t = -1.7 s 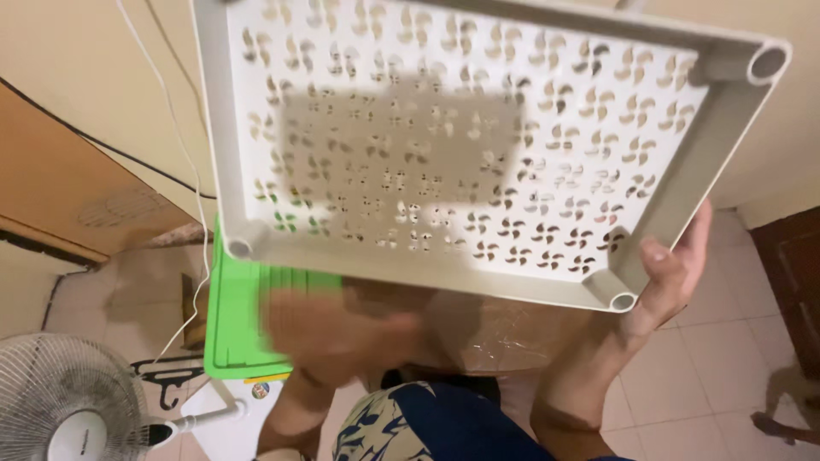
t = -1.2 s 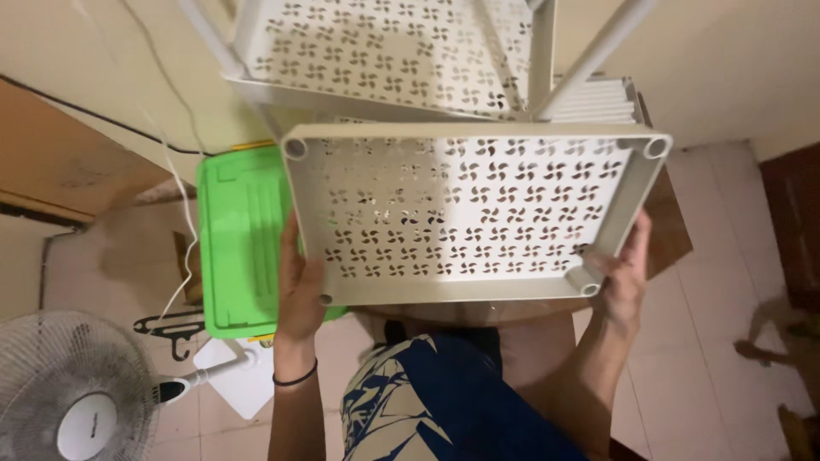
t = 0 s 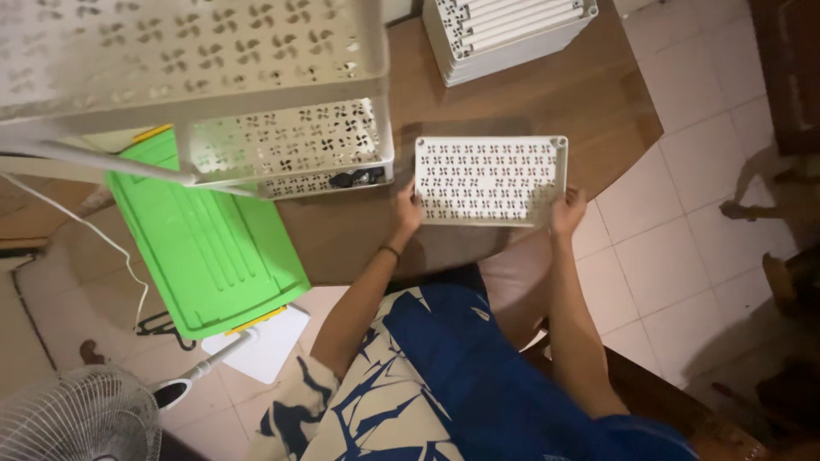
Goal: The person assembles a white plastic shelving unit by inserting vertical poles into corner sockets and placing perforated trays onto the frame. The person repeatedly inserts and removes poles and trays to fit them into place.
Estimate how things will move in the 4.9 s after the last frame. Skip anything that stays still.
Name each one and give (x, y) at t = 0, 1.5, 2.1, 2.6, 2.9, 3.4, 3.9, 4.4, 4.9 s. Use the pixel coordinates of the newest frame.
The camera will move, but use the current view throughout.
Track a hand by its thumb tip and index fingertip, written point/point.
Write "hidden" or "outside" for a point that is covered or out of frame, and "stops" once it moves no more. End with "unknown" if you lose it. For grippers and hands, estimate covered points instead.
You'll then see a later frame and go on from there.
white perforated plastic tray: (491, 181) (481, 155) stops
white plastic pole: (364, 10) (364, 10) (364, 10) (364, 10) (364, 10) hidden outside outside outside
left hand: (425, 181)/(419, 160) (435, 180)/(435, 165) (372, 178)/(370, 169) (250, 177)/(231, 177) (260, 127)/(223, 130) (420, 92)/(419, 9) (430, 110)/(373, 24) (423, 124)/(382, 51) (434, 98)/(385, 16)
right hand: (563, 183)/(566, 176) (483, 153)/(488, 160) (431, 150)/(434, 151) (430, 120)/(453, 121) outside outside outside outside outside

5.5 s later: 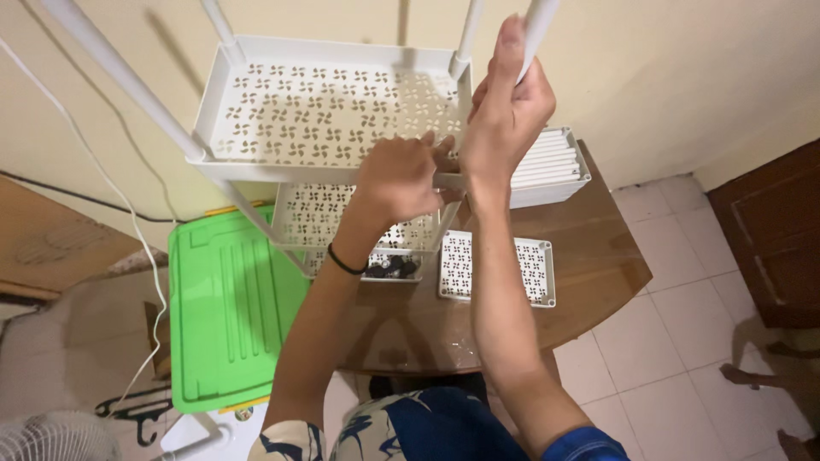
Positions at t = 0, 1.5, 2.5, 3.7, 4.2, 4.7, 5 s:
white plastic pole: (525, 54) (539, 54) (522, 71) (536, 85) (523, 89) (517, 93) (523, 88)
left hand: (445, 197)/(430, 162) (434, 196)/(418, 169) (441, 195)/(431, 170) (441, 204)/(460, 172) (433, 194)/(425, 144) (433, 198)/(433, 171) (435, 195)/(461, 167)
right hand: (516, 35)/(489, 92) (534, 59)/(500, 99) (516, 91)/(516, 58) (589, 58)/(542, 129) (518, 98)/(523, 69) (550, 74)/(511, 113) (573, 74)/(513, 130)

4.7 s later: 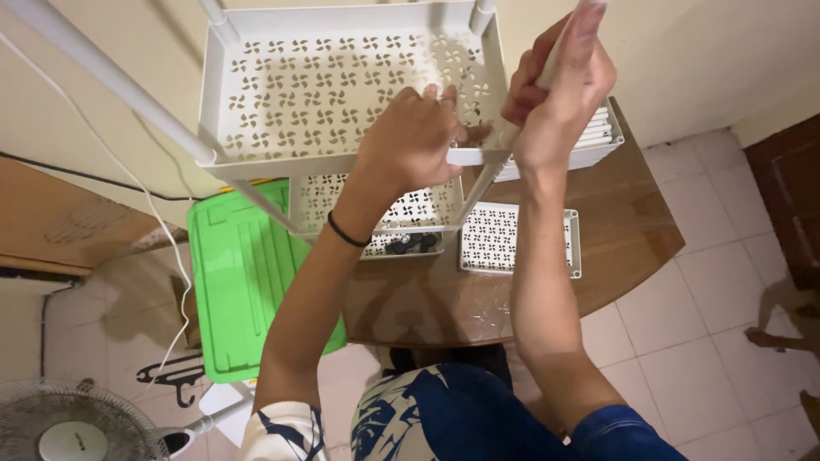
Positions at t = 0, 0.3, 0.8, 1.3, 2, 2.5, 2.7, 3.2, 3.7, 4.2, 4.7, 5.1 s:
white plastic pole: (561, 51) (570, 44) (569, 33) (582, 27) (578, 25) outside outside (577, 8) (583, 10) outside outside (582, 1)
left hand: (456, 171)/(456, 142) (458, 169)/(487, 136) (462, 173)/(483, 139) (447, 171)/(432, 143) (443, 172)/(477, 146) (464, 163)/(438, 144) (454, 163)/(437, 151) (458, 164)/(467, 149) (457, 176)/(478, 146) (446, 174)/(479, 147) (456, 166)/(480, 139) (448, 174)/(447, 148)
right hand: (598, 25)/(546, 75) (624, 24)/(548, 94) (605, 31)/(539, 57) (569, 40)/(530, 81) (615, 26)/(545, 106) (558, 70)/(541, 54) (563, 57)/(518, 98) (579, 53)/(521, 124) (531, 92)/(513, 80) (588, 43)/(526, 110) (566, 57)/(524, 68) (549, 62)/(511, 104)

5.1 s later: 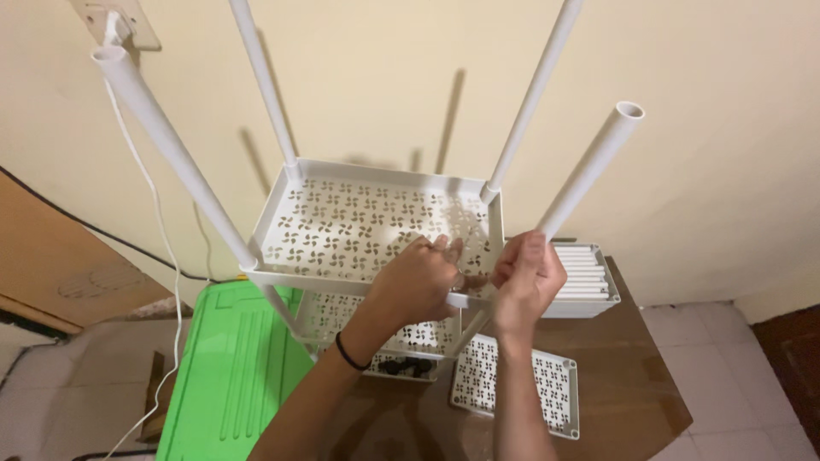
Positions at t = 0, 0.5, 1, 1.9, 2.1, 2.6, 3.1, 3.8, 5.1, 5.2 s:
white plastic pole: (566, 200) (561, 190) (560, 196) (556, 219) (561, 224) (567, 232) (582, 252) (554, 327) (510, 366) (510, 365)
left hand: (453, 302)/(454, 280) (449, 299)/(486, 283) (452, 301)/(434, 281) (468, 303)/(453, 284) (455, 309)/(448, 287) (454, 313)/(477, 289) (463, 338)/(465, 280) (559, 323)/(557, 283) (480, 347)/(470, 344) (481, 354)/(466, 342)
right hand: (542, 237)/(511, 259) (551, 236)/(511, 243) (531, 231)/(508, 260) (533, 244)/(528, 237) (543, 228)/(525, 235) (597, 231)/(547, 270) (629, 242)/(565, 257) (565, 343)/(546, 355) (547, 379)/(548, 378) (547, 379)/(547, 373)

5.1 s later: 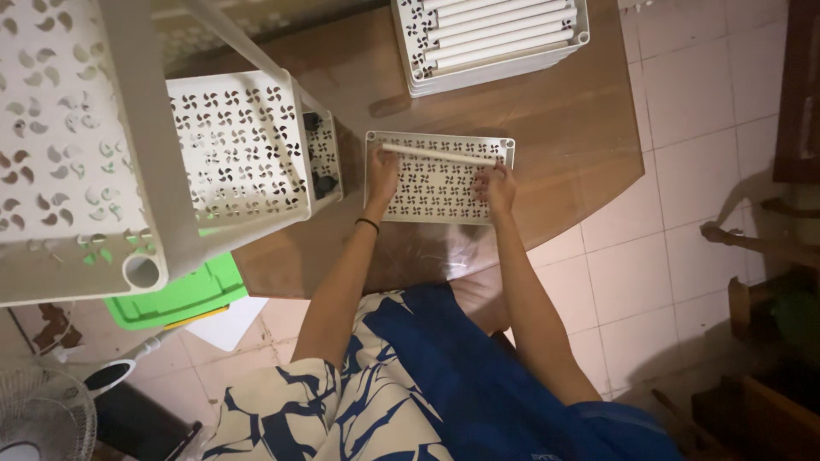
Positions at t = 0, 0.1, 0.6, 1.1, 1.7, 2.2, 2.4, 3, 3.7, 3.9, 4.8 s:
left hand: (397, 139)/(387, 134) (400, 146)/(383, 132) (410, 154)/(380, 129) (413, 170)/(395, 142) (411, 183)/(413, 140) (268, 366)/(285, 282) outside outside outside outside outside
right hand: (487, 161)/(492, 155) (486, 161)/(491, 149) (482, 162)/(493, 146) (504, 155)/(503, 145) (438, 125)/(461, 92) (286, 150)/(351, 29) unknown

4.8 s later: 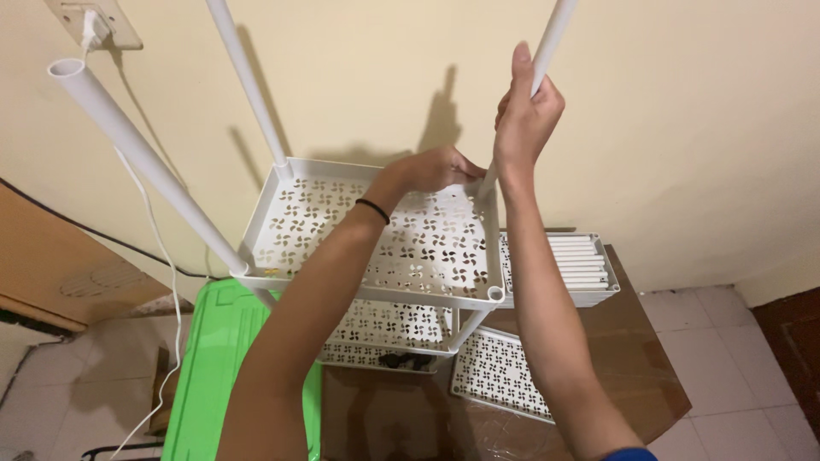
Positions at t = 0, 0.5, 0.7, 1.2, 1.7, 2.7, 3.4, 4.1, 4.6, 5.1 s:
white plastic pole: (536, 77) (526, 83) (533, 82) (527, 91) (508, 106) (521, 171) (543, 233) (554, 215) (548, 216) (545, 205)
white plastic tiered shelving unit: (378, 288) (378, 288) (378, 288) (378, 288) (378, 288) (345, 300) (354, 294) (359, 284) stops
left hand: (470, 181)/(486, 176) (474, 181)/(486, 177) (472, 179)/(488, 174) (471, 173)/(491, 168) (454, 254)/(427, 216) (357, 356)/(373, 329) (474, 324)/(454, 262) (474, 324)/(457, 277) (476, 312)/(455, 274) (471, 315)/(453, 273)
right hand: (525, 50)/(519, 102) (532, 52)/(536, 106) (546, 47)/(540, 104) (515, 82)/(502, 100) (494, 71)/(499, 118) (498, 152)/(509, 159) (521, 211)/(514, 214) (551, 219)/(520, 253) (512, 243)/(517, 209) (533, 218)/(503, 244)

